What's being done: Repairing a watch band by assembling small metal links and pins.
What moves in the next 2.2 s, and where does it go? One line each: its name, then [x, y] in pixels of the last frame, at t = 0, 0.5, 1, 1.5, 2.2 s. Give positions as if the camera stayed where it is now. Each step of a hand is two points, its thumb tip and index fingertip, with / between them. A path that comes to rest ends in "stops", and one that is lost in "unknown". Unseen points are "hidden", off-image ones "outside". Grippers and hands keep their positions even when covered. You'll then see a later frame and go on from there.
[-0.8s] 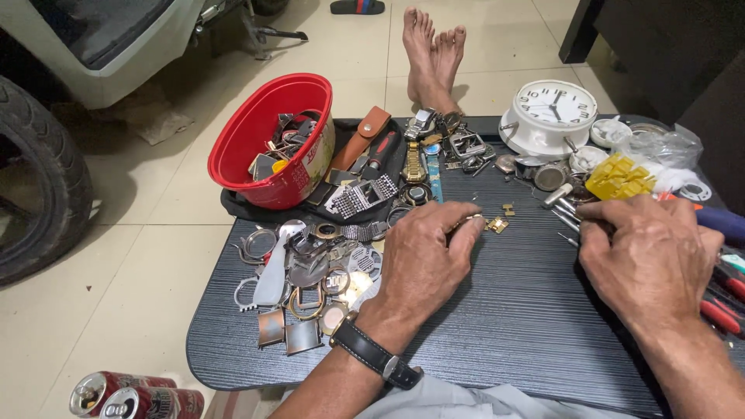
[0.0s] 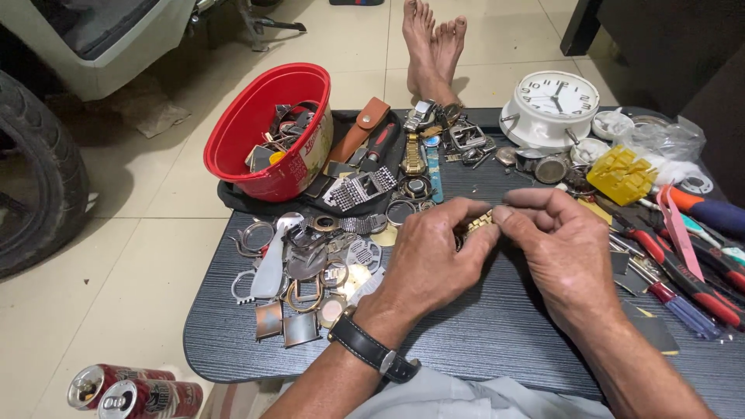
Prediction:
gold metal watch band: [478, 222] [455, 204] [462, 209] [479, 212] [479, 212]
left hand: [490, 232]/[486, 216] [454, 202]/[454, 197] [455, 204]/[463, 208] [465, 211]/[466, 219] [469, 210]/[469, 220]
right hand: [504, 219]/[506, 204] [492, 221]/[494, 212] [506, 208]/[513, 191] [489, 206]/[487, 186] [486, 215]/[482, 202]

